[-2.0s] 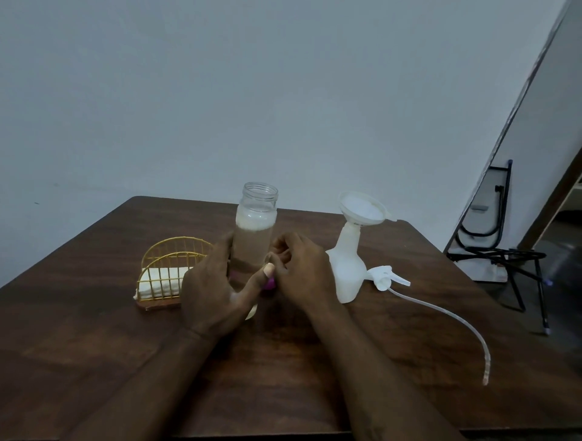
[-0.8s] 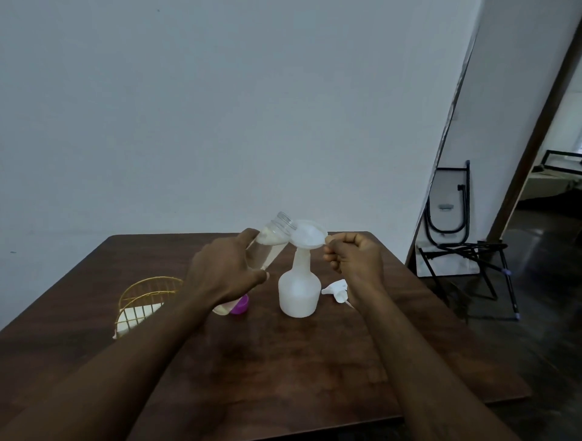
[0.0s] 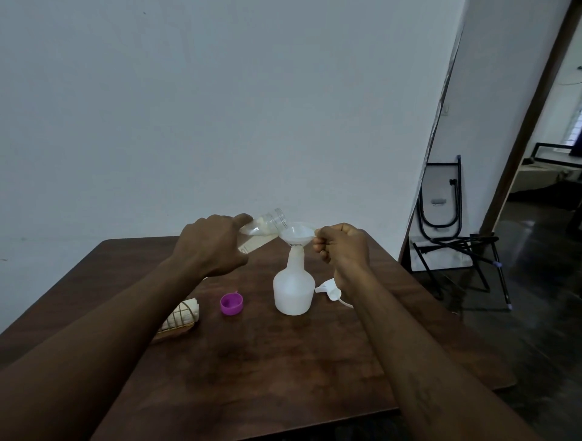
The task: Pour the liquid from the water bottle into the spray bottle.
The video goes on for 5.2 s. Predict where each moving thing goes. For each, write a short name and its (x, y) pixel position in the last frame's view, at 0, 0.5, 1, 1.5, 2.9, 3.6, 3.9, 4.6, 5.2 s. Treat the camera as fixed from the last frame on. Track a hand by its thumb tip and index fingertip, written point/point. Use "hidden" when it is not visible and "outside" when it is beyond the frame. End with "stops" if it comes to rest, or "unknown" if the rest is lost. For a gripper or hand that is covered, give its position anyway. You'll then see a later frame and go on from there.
clear water bottle: (238, 243) (236, 239) (239, 232) (238, 229) (235, 229) stops
left hand: (245, 252)/(250, 214) (239, 247)/(250, 211) (239, 239)/(254, 205) (235, 237)/(253, 205) (235, 235)/(250, 203) (235, 233)/(250, 204) stops

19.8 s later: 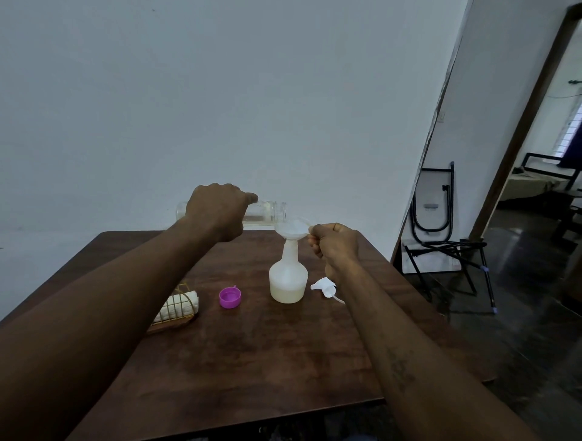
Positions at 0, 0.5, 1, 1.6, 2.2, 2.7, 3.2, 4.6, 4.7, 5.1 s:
clear water bottle: (232, 213) (231, 212) (232, 210) (232, 208) (233, 208) (232, 207) (232, 205) (265, 175) (260, 176) (247, 180)
left hand: (231, 213)/(256, 192) (232, 213)/(257, 192) (232, 211)/(258, 192) (234, 210)/(258, 191) (233, 210)/(260, 191) (232, 209)/(257, 193) (233, 208)/(255, 194) (261, 186)/(273, 186) (259, 186)/(270, 186) (252, 191)/(270, 184)

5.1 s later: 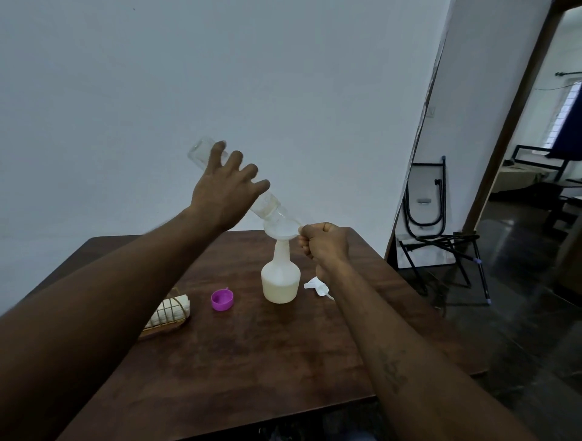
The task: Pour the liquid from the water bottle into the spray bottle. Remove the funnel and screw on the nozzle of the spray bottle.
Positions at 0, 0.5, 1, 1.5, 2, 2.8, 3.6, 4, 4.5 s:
clear water bottle: (235, 180) (222, 232) (209, 285) (202, 287) (198, 284) stops
white plastic funnel: (282, 228) (282, 228) (283, 228) (283, 228) (283, 228) (278, 223) (248, 294) (247, 302) (242, 296)
left hand: (240, 191)/(258, 183) (234, 241)/(231, 207) (232, 294)/(207, 275) (224, 304)/(201, 280) (226, 308)/(191, 296) (274, 319)/(263, 295) (241, 307)/(232, 297) (249, 309)/(242, 303) (252, 318)/(251, 306)
right hand: (304, 233)/(305, 234) (304, 232)/(306, 234) (321, 232)/(311, 252) (259, 289)/(264, 297) (282, 267)/(288, 278) (296, 228)/(295, 234) (266, 299)/(266, 298) (262, 325)/(263, 321) (258, 321)/(260, 321)

